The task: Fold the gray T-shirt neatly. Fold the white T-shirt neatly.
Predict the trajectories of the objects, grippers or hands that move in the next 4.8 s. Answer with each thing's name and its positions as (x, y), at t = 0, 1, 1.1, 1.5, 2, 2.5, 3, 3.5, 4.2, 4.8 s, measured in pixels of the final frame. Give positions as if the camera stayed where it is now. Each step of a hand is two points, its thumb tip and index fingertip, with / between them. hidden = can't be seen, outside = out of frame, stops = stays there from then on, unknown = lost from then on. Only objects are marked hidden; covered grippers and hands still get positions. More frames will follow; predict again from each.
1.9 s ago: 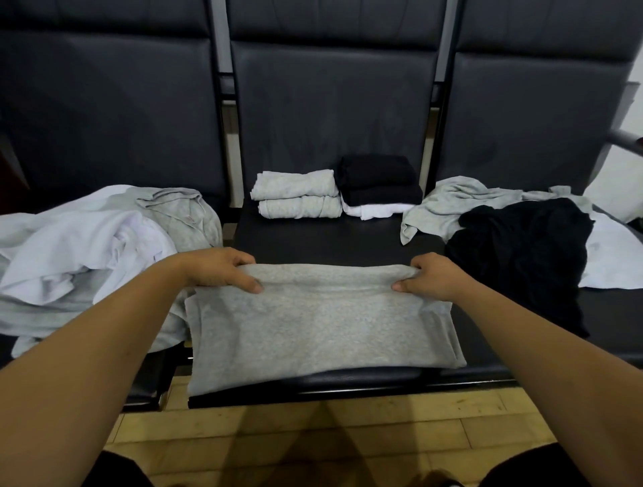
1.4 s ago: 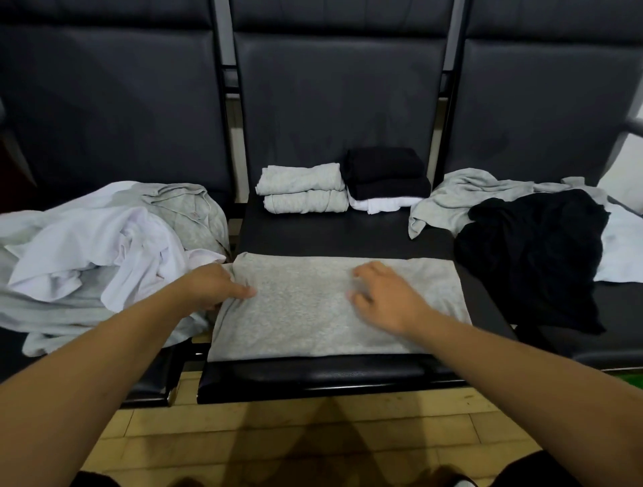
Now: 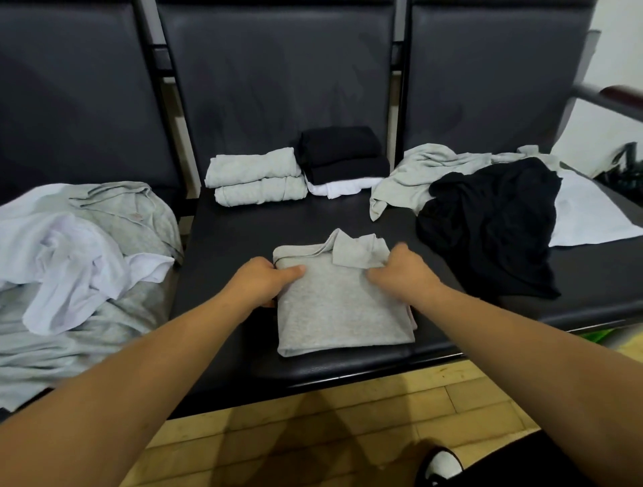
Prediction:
gray T-shirt: (342, 299) (309, 296) (297, 296) (314, 291) (288, 299) (244, 241) (247, 163) (251, 151) stops
white T-shirt: (65, 263) (65, 263) (65, 263) (65, 263) (65, 263) (65, 263) (65, 263) (65, 263) (92, 278) (8, 184)
left hand: (304, 266)/(285, 282) (278, 259)/(266, 251) (277, 247)/(265, 237) (290, 258)/(285, 267) (291, 246)/(297, 261) (221, 192)/(238, 199) (209, 165)/(199, 166) (221, 149)/(216, 146) (50, 213)/(37, 214) outside
right hand: (370, 272)/(386, 265) (319, 245)/(321, 278) (323, 233)/(307, 271) (309, 265)/(307, 270) (292, 271)/(272, 273) (266, 257)/(260, 259) (295, 159)/(301, 145) (294, 143)/(292, 145) (79, 208)/(103, 218) outside

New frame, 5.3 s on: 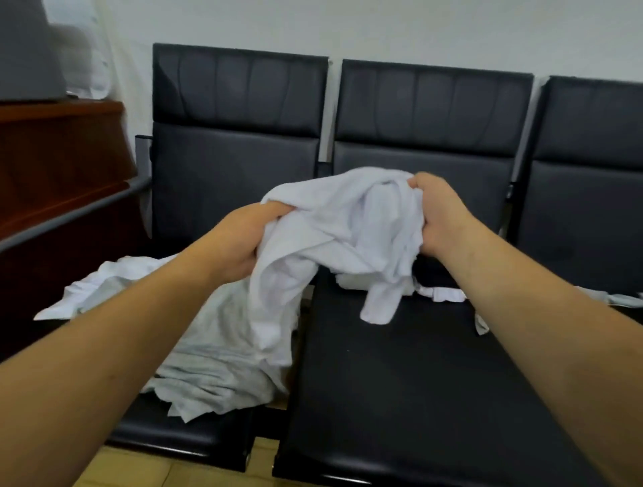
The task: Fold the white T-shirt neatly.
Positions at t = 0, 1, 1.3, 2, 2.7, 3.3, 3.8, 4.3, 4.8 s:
white T-shirt: (337, 236) (406, 388) (416, 373) (405, 371) (400, 379) (425, 256) (427, 315) (462, 211) (478, 188)
left hand: (294, 207)/(309, 214) (396, 375)/(391, 359) (371, 347)/(374, 348) (367, 349)/(361, 340) (388, 362)/(377, 346) (370, 207)/(361, 207) (316, 234)/(313, 256) (389, 63)/(371, 71) (375, 70)/(362, 76)
right hand: (394, 188)/(398, 190) (420, 317)/(436, 345) (492, 287)/(504, 312) (441, 294)/(439, 312) (407, 316)/(406, 330) (554, 144)/(547, 153) (557, 296)/(565, 295) (624, 125)/(638, 110) outside

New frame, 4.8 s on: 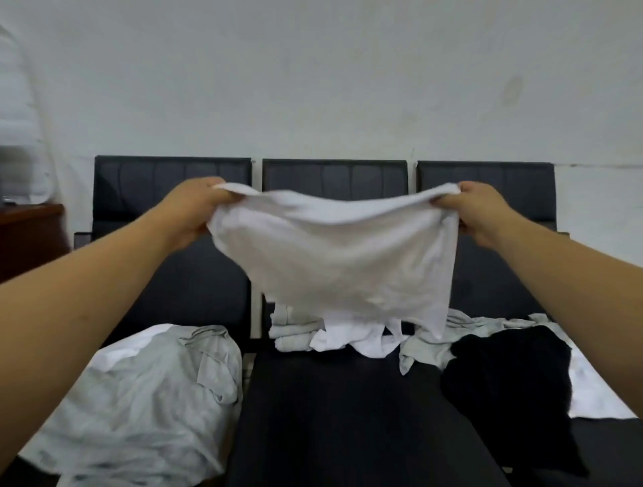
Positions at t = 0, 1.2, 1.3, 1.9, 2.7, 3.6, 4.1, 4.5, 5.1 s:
white T-shirt: (342, 261) (341, 464) (340, 463) (319, 462) (320, 407) (332, 292) (332, 342) (338, 445) (334, 420)
left hand: (246, 195)/(237, 200) (304, 408)/(292, 413) (307, 403)/(300, 405) (257, 379)/(265, 377) (226, 284)/(234, 281) (231, 218)/(230, 211) (244, 312)/(222, 321) (241, 419)/(236, 415) (248, 361)/(241, 371)
right hand: (434, 200)/(436, 198) (423, 406)/(426, 405) (402, 395)/(409, 398) (394, 388)/(390, 387) (417, 294)/(411, 290) (434, 221)/(434, 213) (445, 298)/(452, 302) (442, 414)/(438, 413) (417, 375)/(417, 375)

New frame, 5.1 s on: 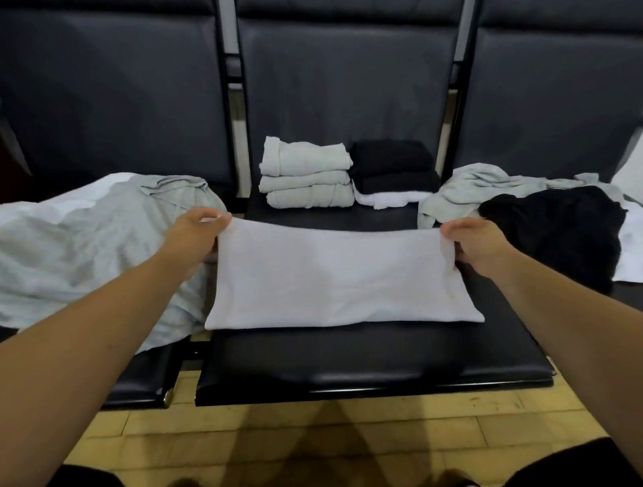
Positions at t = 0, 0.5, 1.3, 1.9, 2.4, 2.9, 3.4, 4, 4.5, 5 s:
white T-shirt: (340, 277) (333, 284) (335, 283) (304, 294) (330, 296) (336, 294) (303, 285) (330, 288) (300, 257) (318, 222)
left hand: (232, 211)/(225, 223) (258, 255)/(239, 257) (235, 263)/(229, 266) (304, 228)/(301, 226) (282, 253)/(282, 256) (297, 275)/(280, 276) (285, 238)/(283, 240) (310, 260)/(305, 263) (291, 220)/(296, 223) (282, 204)/(277, 203)
right hand: (441, 233)/(442, 232) (360, 256)/(362, 245) (337, 288)/(334, 264) (345, 213)/(311, 237) (350, 262)/(348, 258) (369, 262)/(377, 258) (345, 241)/(322, 278) (338, 278)/(330, 276) (310, 262)/(301, 265) (357, 221)/(350, 217)

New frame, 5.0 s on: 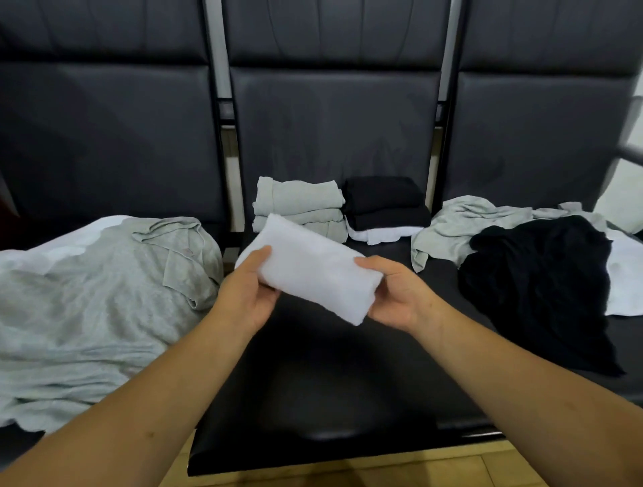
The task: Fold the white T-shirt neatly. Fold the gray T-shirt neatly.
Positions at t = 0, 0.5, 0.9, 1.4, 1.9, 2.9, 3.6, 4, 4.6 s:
white T-shirt: (313, 268) (383, 179) (381, 181) stops
gray T-shirt: (100, 311) (100, 311) (100, 311) (100, 311) (100, 311) (55, 267) (266, 321) (300, 344) (311, 364)
left hand: (277, 251)/(272, 248) (348, 177)/(343, 183) (356, 186)/(351, 183) (238, 231)/(242, 237) (101, 312)/(98, 312) (88, 231)/(82, 219) (268, 275)/(270, 272) (280, 263)/(290, 258) (290, 264)/(292, 286)
right hand: (353, 267)/(346, 263) (412, 168)/(411, 168) (411, 170)/(412, 178) (320, 190)/(321, 196) (168, 292)/(179, 278) (80, 177)/(72, 175) (293, 289)/(282, 249) (281, 291)/(288, 289) (294, 295)/(297, 310)

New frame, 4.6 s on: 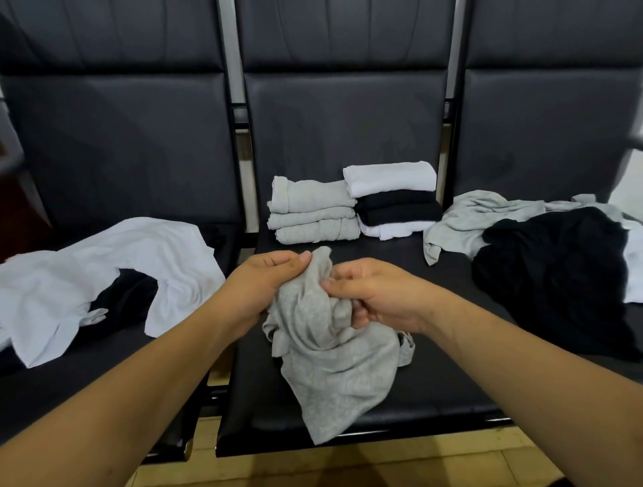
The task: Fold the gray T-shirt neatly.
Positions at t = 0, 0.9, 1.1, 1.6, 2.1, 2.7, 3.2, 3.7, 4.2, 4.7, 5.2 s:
gray T-shirt: (334, 346) (338, 315) (335, 303) (348, 186) (392, 62) (359, 340) (345, 336) (340, 332) (340, 252) (356, 231) (350, 134)
left hand: (310, 253)/(311, 276) (290, 326)/(274, 327) (276, 292)/(275, 287) (232, 106)/(249, 90) outside (290, 348)/(291, 348) (278, 273)/(262, 267) (266, 247)/(265, 253) (232, 162)/(235, 161) (210, 118)/(218, 108) (169, 4)/outside
right hand: (315, 282)/(317, 297) (398, 200)/(385, 198) (423, 182)/(422, 203) (506, 66)/(506, 60) outside (438, 264)/(439, 281) (425, 273)/(439, 281) (430, 237)/(423, 242) (501, 160)/(482, 164) (493, 124)/(486, 119) (533, 8)/(538, 10)

